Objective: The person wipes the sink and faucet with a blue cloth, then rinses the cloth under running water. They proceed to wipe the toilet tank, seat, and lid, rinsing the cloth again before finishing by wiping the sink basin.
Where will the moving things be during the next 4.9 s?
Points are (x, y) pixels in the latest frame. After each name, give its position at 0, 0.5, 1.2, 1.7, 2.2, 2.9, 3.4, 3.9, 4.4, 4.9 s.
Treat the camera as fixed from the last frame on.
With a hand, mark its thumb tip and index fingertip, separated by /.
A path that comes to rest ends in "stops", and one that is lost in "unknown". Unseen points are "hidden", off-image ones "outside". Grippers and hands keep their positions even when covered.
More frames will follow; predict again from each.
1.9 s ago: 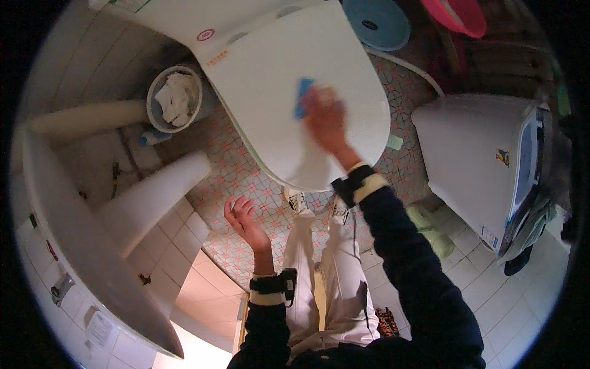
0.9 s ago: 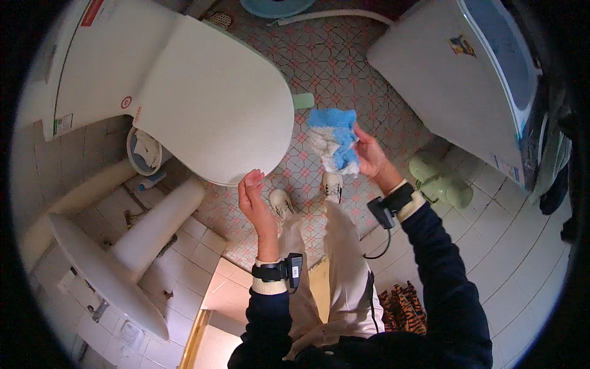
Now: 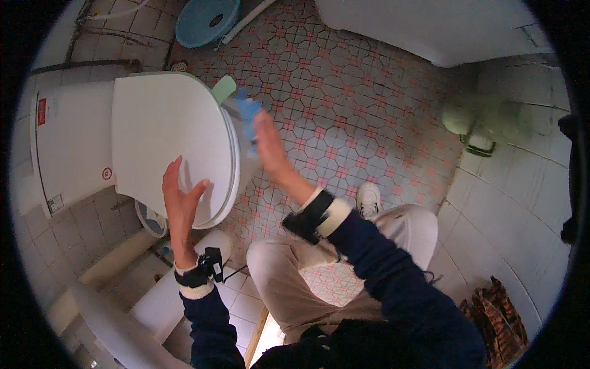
blue and white cloth: (248, 118) (267, 124) (257, 108) (239, 103) (208, 94) (213, 95) (176, 92) (151, 88) (231, 102) (179, 74)
left hand: (204, 186)/(181, 160) (216, 200)/(186, 163) (225, 195)/(196, 161) (241, 151)/(203, 107) (218, 109)/(186, 86) (219, 108)/(181, 88) (226, 108)/(187, 93) (225, 107)/(192, 94) (217, 104)/(184, 83) (224, 93)/(187, 76)
right hand: (257, 120)/(253, 113) (260, 124)/(255, 120) (253, 112)/(247, 109) (244, 106)/(241, 106) (216, 94)/(210, 94) (216, 96)/(214, 98) (182, 93)/(178, 91) (158, 88)/(151, 88) (227, 105)/(228, 105) (165, 82)/(168, 89)

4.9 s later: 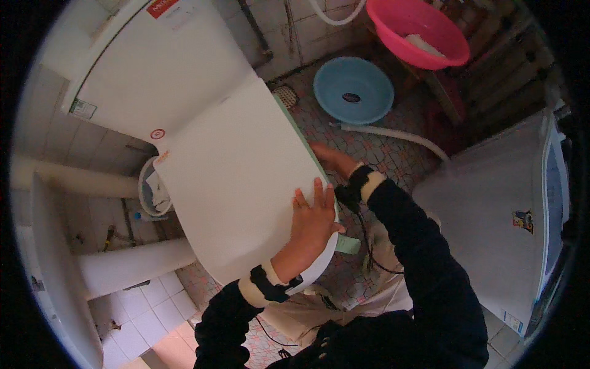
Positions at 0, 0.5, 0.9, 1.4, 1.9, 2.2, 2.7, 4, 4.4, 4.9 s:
blue and white cloth: (308, 145) (293, 148) (239, 67) (272, 117) (243, 71) (248, 92) outside (189, 45) (186, 53) (235, 61)
left hand: (340, 229)/(329, 187) (299, 190)/(282, 142) (305, 199)/(282, 144) (310, 197)/(282, 144) (312, 187)/(290, 137) (313, 186)/(290, 138) (311, 183)/(290, 134) (319, 165)/(299, 125) (282, 191)/(250, 165) (239, 271)/(203, 255)
right hand: (295, 140)/(286, 139) (286, 145)/(283, 141) (248, 78)/(242, 69) (272, 118)/(269, 119) (253, 88)/(243, 76) (261, 94)/(253, 86) (204, 6)/outside (206, 49)/(183, 49) (208, 48)/(186, 58) (247, 55)/(232, 67)

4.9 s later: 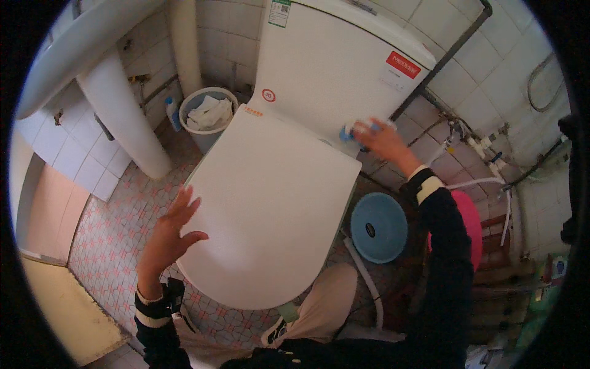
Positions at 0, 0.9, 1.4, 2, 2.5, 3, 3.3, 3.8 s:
blue and white cloth: (360, 132) (334, 36) (292, 57) (318, 120) (401, 169) (171, 205) (138, 206) (217, 276)
left hand: (205, 241)/(199, 200) (183, 229)/(175, 196) (196, 240)/(186, 206) (183, 236)/(172, 204) (173, 220)/(168, 187) (168, 234)/(164, 175) (138, 205)/(137, 193) (222, 279)/(209, 263)
right hand: (368, 139)/(354, 132) (354, 58)/(332, 40) (308, 69)/(288, 59) (331, 121)/(315, 119) (411, 166)/(402, 155) (184, 184)/(179, 179) (155, 204)/(162, 190) (193, 272)/(198, 244)

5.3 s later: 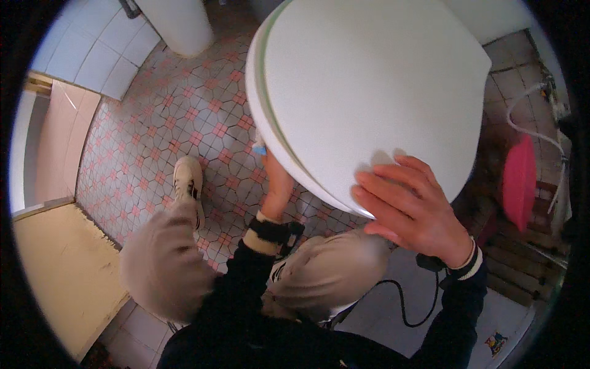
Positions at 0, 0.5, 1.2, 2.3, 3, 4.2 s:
blue and white cloth: (260, 145) (276, 117) (286, 82) (313, 11) (315, 33) (344, 1)
left hand: (279, 136)/(277, 130) (280, 119)/(281, 116) (287, 83)/(296, 89) (309, 14)/(328, 10) (306, 29)/(326, 39) outside/(352, 4)
right hand: (377, 231)/(363, 198) (352, 232)/(338, 184) (275, 135)/(281, 98) (255, 80)/(278, 45) (324, 1)/outside outside

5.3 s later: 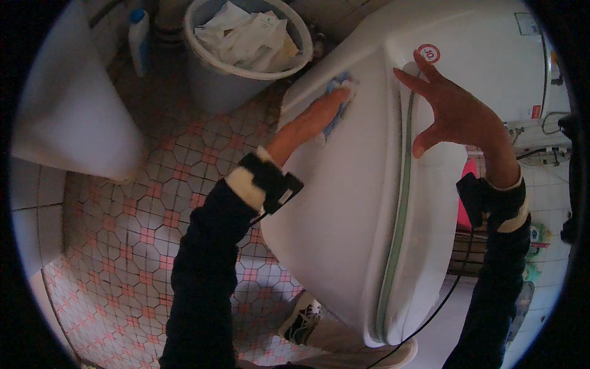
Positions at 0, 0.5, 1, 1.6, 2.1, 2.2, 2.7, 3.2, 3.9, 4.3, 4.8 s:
blue and white cloth: (339, 97) (343, 103) (340, 123) (323, 123) (317, 122) (318, 135) (337, 139) (325, 102) (338, 84) (333, 83) (390, 78)
left hand: (332, 98)/(336, 96) (327, 107)/(329, 104) (337, 124)/(338, 116) (339, 139)/(334, 135) (330, 129)/(324, 128) (326, 144)/(315, 143) (338, 159)/(334, 143) (324, 117)/(320, 114) (347, 99)/(335, 90) (340, 97)/(330, 97) (385, 95)/(383, 74)

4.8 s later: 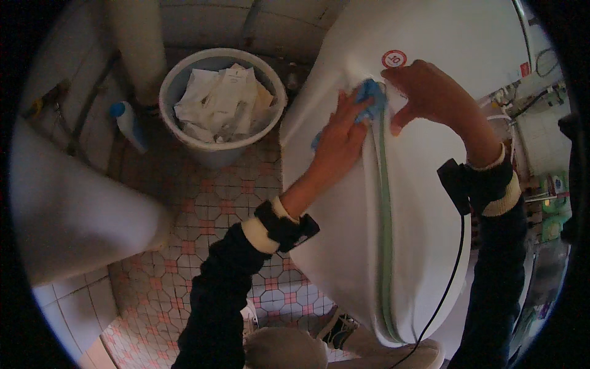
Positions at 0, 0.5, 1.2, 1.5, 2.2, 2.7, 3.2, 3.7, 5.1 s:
blue and white cloth: (363, 103) (317, 73) (291, 145) (302, 120) (363, 20) (357, 21) outside (345, 35) hidden
left hand: (363, 126)/(356, 99) (319, 84)/(318, 82) (290, 133)/(286, 134) (305, 113)/(311, 116) (379, 27)/(362, 10) (369, 31)/(356, 16) (375, 4)/outside (354, 15)/(347, 17) unknown
right hand: (401, 127)/(392, 82) (399, 130)/(389, 76) (397, 133)/(388, 81) (391, 132)/(385, 82) (393, 155)/(386, 121) (404, 156)/(399, 126) (406, 153)/(402, 124) (439, 151)/(427, 123) unknown

